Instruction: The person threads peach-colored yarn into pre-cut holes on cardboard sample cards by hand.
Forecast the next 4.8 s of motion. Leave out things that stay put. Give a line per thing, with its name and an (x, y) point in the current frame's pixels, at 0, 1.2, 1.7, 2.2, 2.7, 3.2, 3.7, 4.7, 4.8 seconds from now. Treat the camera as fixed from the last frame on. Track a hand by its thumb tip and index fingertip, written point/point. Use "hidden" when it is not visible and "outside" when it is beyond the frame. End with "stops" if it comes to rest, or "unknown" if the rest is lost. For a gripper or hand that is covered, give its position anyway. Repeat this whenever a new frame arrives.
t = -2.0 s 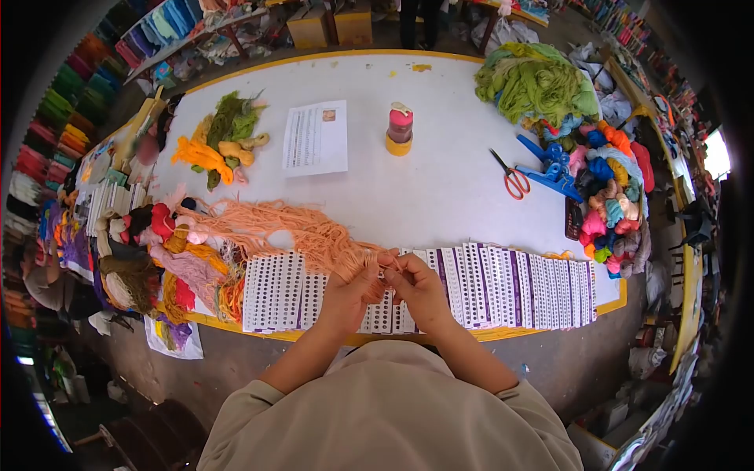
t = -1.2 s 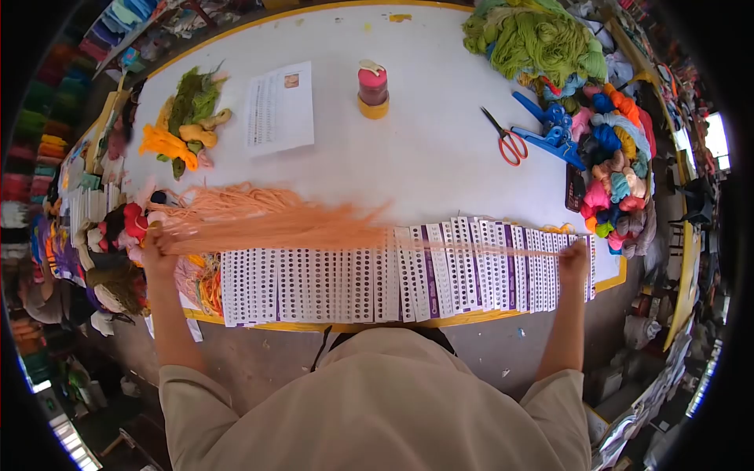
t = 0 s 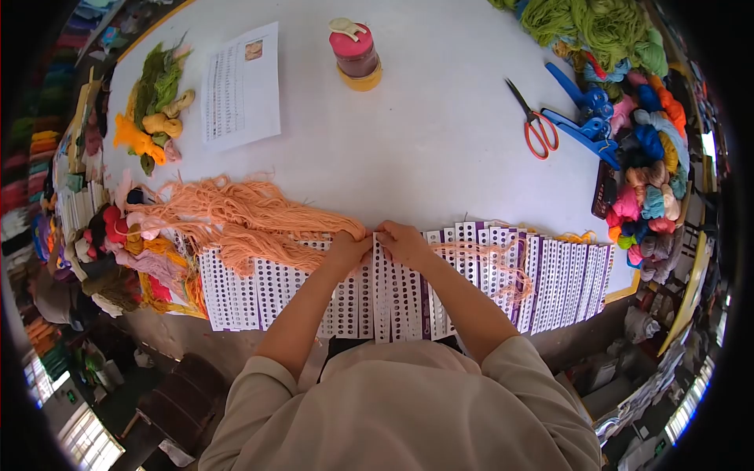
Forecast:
peach yarn bundle: (283, 234) (228, 244) (252, 324) (245, 376) (255, 410) (255, 405) (256, 396) (226, 259) (241, 256)
peach yarn strand: (477, 250) (309, 235) hidden hidden hidden hidden hidden hidden hidden
peach yarn strand: hidden hidden hidden hidden hidden hidden hidden (538, 314) (510, 322)
left hand: (373, 238)/(374, 244) (182, 229)/(194, 233) (277, 346)/(306, 312) (288, 391)/(328, 370) (292, 431)/(330, 416) (292, 426)/(333, 406) (313, 414)/(336, 399) (181, 257)/(191, 260) (281, 253)/(295, 256)
right hand: (381, 234)/(381, 234) (382, 235)/(383, 240) (326, 342)/(325, 336) (315, 399)/(312, 392) (340, 417)/(339, 414) (338, 418)/(335, 414) (339, 420)/(338, 415) (606, 272)/(602, 265) (543, 245)/(538, 239)

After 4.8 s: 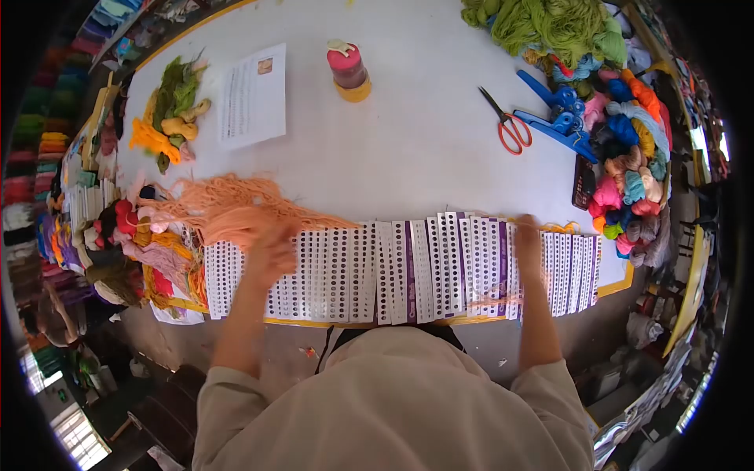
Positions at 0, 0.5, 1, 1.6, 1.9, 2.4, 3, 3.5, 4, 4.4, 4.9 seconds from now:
peach yarn bundle: (245, 226) (292, 229) (296, 224) (299, 218) (298, 220) (292, 220) (281, 228) (265, 236) (250, 292) (238, 315) (232, 319)
peach yarn strand: (495, 301) (463, 224) (463, 221) (460, 234) (462, 239) (461, 240) (331, 219) hidden hidden hidden hidden
left hand: (280, 226)/(292, 229) (372, 230)/(369, 235) (372, 224)/(375, 230) (367, 229)/(373, 224) (378, 232)/(386, 221) (361, 229)/(367, 230) (265, 213)/(267, 216) (269, 230)/(294, 228) (289, 308)/(311, 288) (256, 324)/(303, 314) (277, 343)/(296, 330)
right hand: (519, 224)/(514, 222) (379, 222)/(382, 222) (379, 221)/(382, 220) (381, 225)/(381, 225) (382, 227)/(378, 221) (379, 225)/(379, 224) (381, 222)/(382, 227) (368, 234)/(374, 215) (316, 317)/(317, 313) (308, 334)/(308, 331) (308, 338)/(310, 340)

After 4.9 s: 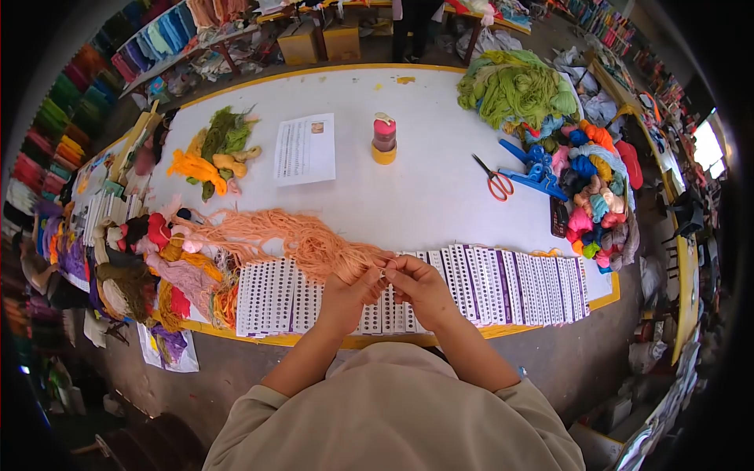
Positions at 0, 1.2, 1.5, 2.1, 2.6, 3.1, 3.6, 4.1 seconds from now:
peach yarn bundle: (330, 257) (326, 250) (305, 259) (339, 253) (345, 254) (346, 248) stops
peach yarn strand: hidden (435, 242) (490, 274) (487, 257) (482, 254) (482, 253) stops
left hand: (371, 268)/(384, 261) (280, 224)/(285, 229) (180, 226)/(187, 230) (404, 251)/(403, 259) (413, 260)/(409, 266) (409, 248)/(412, 251) (403, 243)/(405, 251) (407, 247)/(407, 243)
right hand: (390, 271)/(390, 275) (499, 238)/(492, 242) (576, 256)/(578, 255) (428, 251)/(430, 250) (416, 250)/(417, 251) stops

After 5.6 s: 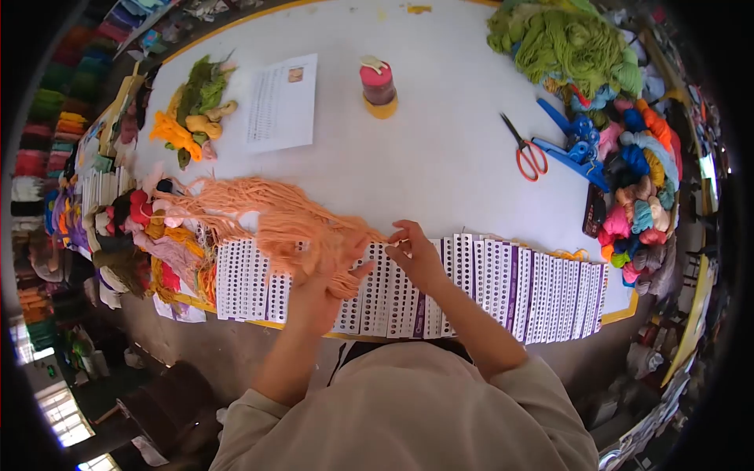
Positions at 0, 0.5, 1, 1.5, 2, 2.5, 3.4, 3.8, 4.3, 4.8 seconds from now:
peach yarn bundle: (304, 245) (285, 322) (278, 353) (281, 354) (280, 355) (284, 354) (323, 324) (353, 283) (306, 244) (308, 231)
peach yarn strand: hidden hidden hidden hidden hidden hidden hidden hidden (477, 261) (531, 268)
left hand: (325, 251)/(341, 228) (321, 334)/(346, 311) (311, 367)/(338, 355) (329, 375)/(348, 360) (299, 365)/(342, 360) (305, 373)/(354, 350) (381, 341)/(410, 317) (406, 287)/(425, 283) (220, 223)/(224, 228) (357, 234)/(365, 240)
right hand: (391, 249)/(395, 234) (346, 351)/(345, 347) (346, 374)/(345, 372) (355, 379)/(355, 377) (363, 375)/(362, 373) (364, 376)/(363, 372) (410, 342)/(407, 342) (427, 291)/(424, 294) (567, 264)/(563, 264) (484, 250)/(482, 247)

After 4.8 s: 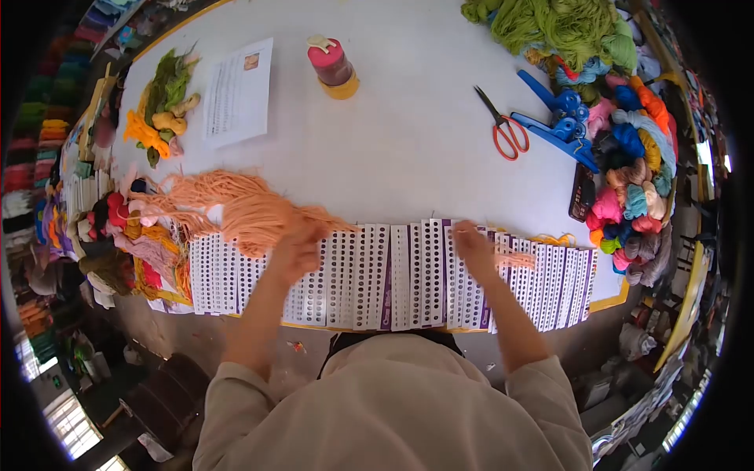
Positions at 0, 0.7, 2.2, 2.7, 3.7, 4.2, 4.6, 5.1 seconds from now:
peach yarn bundle: (262, 226) (292, 224) (265, 238) (252, 298) (245, 321) (250, 323) (252, 321) (253, 234)
peach yarn strand: (507, 258) (463, 232) hidden hidden hidden hidden hidden hidden
left hand: (312, 226)/(321, 232) (370, 230)/(374, 232) (286, 230)/(310, 234) (292, 310)/(320, 301) (289, 337)/(308, 325) (286, 329)/(317, 310) (298, 328)/(324, 316) (148, 218)/(151, 219)
right hand: (454, 238)/(452, 235) (378, 227)/(378, 225) (365, 235)/(373, 212) (324, 327)/(325, 323) (322, 339)/(320, 335) (329, 342)/(325, 333) (339, 337)/(336, 336) (575, 265)/(575, 273)

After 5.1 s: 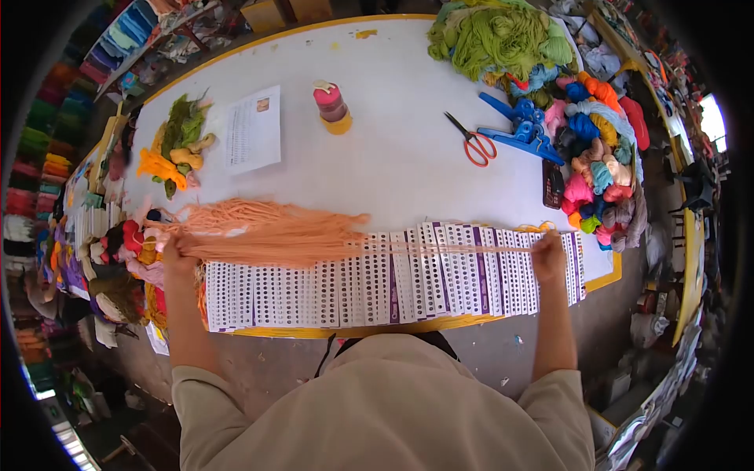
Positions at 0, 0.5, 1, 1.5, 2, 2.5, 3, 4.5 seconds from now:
peach yarn bundle: (271, 245) (289, 232) (308, 233) (311, 227) (317, 230) (249, 223) (116, 209) (204, 313)
peach yarn strand: (454, 248) (494, 251) (455, 235) (451, 233) (448, 237) (333, 225) hidden hidden
left hand: (176, 226)/(179, 227) (338, 228)/(342, 232) (381, 235)/(380, 241) (368, 229)/(371, 232) (381, 242)/(381, 242) (201, 201)/(207, 199) (44, 194)/(30, 171) (164, 276)/(184, 274)
right hand: (551, 232)/(552, 237) (440, 232)/(439, 230) (390, 232)/(391, 232) (387, 233)/(388, 235) (388, 238)/(385, 236) (387, 234)/(387, 239) (386, 241)/(388, 229) (358, 251)/(348, 254)

